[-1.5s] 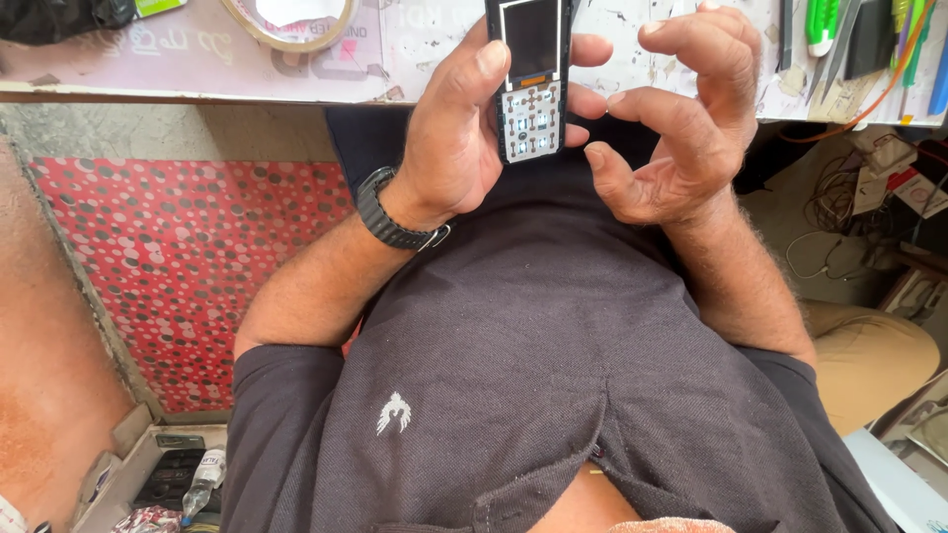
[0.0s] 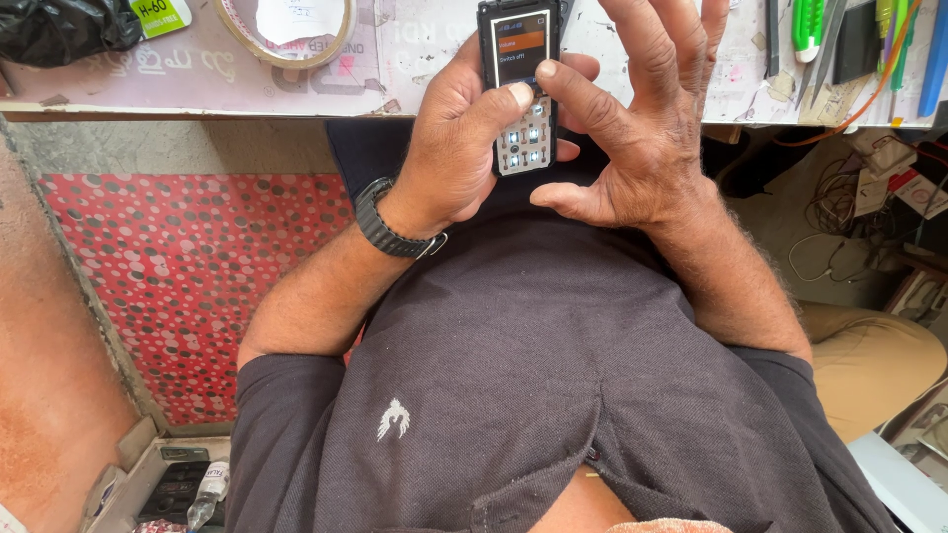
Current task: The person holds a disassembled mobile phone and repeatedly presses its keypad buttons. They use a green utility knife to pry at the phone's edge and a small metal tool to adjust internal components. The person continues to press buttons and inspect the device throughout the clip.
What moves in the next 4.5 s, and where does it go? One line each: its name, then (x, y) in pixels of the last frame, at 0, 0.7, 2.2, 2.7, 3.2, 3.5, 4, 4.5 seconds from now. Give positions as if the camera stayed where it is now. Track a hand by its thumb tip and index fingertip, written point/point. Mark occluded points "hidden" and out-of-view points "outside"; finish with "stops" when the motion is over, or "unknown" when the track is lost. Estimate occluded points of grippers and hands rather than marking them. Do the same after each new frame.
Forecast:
disassembled mobile phone with exposed white keypad: (521, 86) (523, 82) (477, 66) (497, 55) (504, 51) (505, 53) (507, 58) (511, 62)
black phone front cover with keypad: hidden hidden hidden (669, 35) outside outside (615, 1) (631, 11)
left hand: (520, 92)/(543, 24) (521, 85)/(544, 17) (442, 51)/(487, 11) (476, 50)/outside (503, 44)/outside (505, 45)/outside (508, 51)/(531, 1) (513, 55)/(533, 3)

